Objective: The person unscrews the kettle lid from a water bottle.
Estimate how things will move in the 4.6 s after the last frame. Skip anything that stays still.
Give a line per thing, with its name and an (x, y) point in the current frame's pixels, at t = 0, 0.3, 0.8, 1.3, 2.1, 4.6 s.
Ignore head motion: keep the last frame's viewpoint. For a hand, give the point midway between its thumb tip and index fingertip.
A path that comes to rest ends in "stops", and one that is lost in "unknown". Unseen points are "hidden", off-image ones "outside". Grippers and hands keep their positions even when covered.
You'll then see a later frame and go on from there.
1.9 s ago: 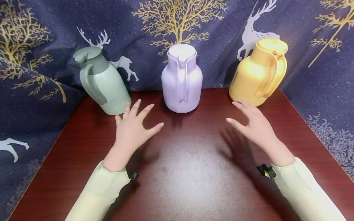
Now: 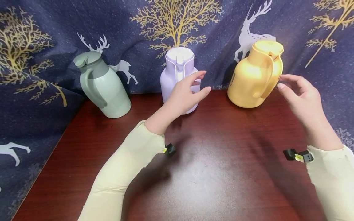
left hand: (208, 80) (216, 72) (233, 58) (236, 44) unknown
right hand: (280, 80) (284, 73) (293, 62) (301, 52) (306, 43) unknown

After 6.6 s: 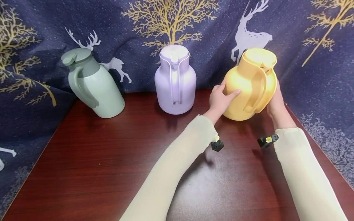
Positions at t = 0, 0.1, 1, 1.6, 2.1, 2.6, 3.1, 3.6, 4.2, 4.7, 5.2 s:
yellow thermos kettle: (250, 88) (250, 89) (241, 102) (233, 109) (225, 116) (213, 121) (204, 124) (196, 127) (185, 128) (181, 129) (178, 130)
yellow kettle lid with thumb lever: (260, 58) (260, 58) (251, 71) (244, 79) (235, 85) (220, 91) (210, 94) (200, 97) (186, 99) (181, 99) (177, 100)
left hand: (232, 84) (231, 85) (221, 97) (212, 105) (203, 112) (190, 121) (181, 126) (172, 129) (161, 132) (158, 133) (154, 134)

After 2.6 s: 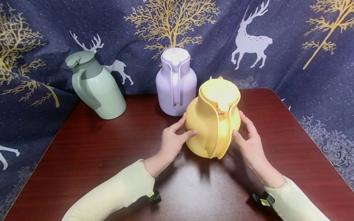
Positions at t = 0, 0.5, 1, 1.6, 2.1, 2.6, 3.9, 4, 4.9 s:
yellow thermos kettle: (213, 122) (205, 125) (197, 128) (185, 130) (182, 130) (178, 131) stops
yellow kettle lid with thumb lever: (220, 93) (210, 96) (200, 98) (186, 100) (182, 101) (178, 102) stops
left hand: (190, 122) (181, 127) (173, 130) (162, 133) (159, 134) (155, 135) (171, 145) (176, 147) (179, 150)
right hand: (234, 120) (225, 123) (217, 125) (205, 125) (202, 126) (198, 127) (198, 129) (198, 129) (199, 115)

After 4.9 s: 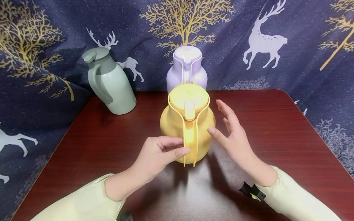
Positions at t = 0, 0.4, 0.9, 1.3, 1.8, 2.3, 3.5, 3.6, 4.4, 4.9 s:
right hand: (211, 113) (192, 101) (188, 99) (188, 101) (188, 101) (191, 99) (200, 95) (200, 95) (206, 96) (203, 91)

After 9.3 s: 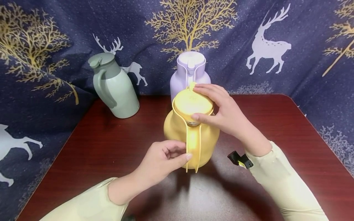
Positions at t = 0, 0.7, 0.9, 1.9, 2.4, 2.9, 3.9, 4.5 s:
right hand: (192, 102) (194, 103) (193, 102) (193, 102) (194, 96) (198, 102) (196, 94) (192, 101)

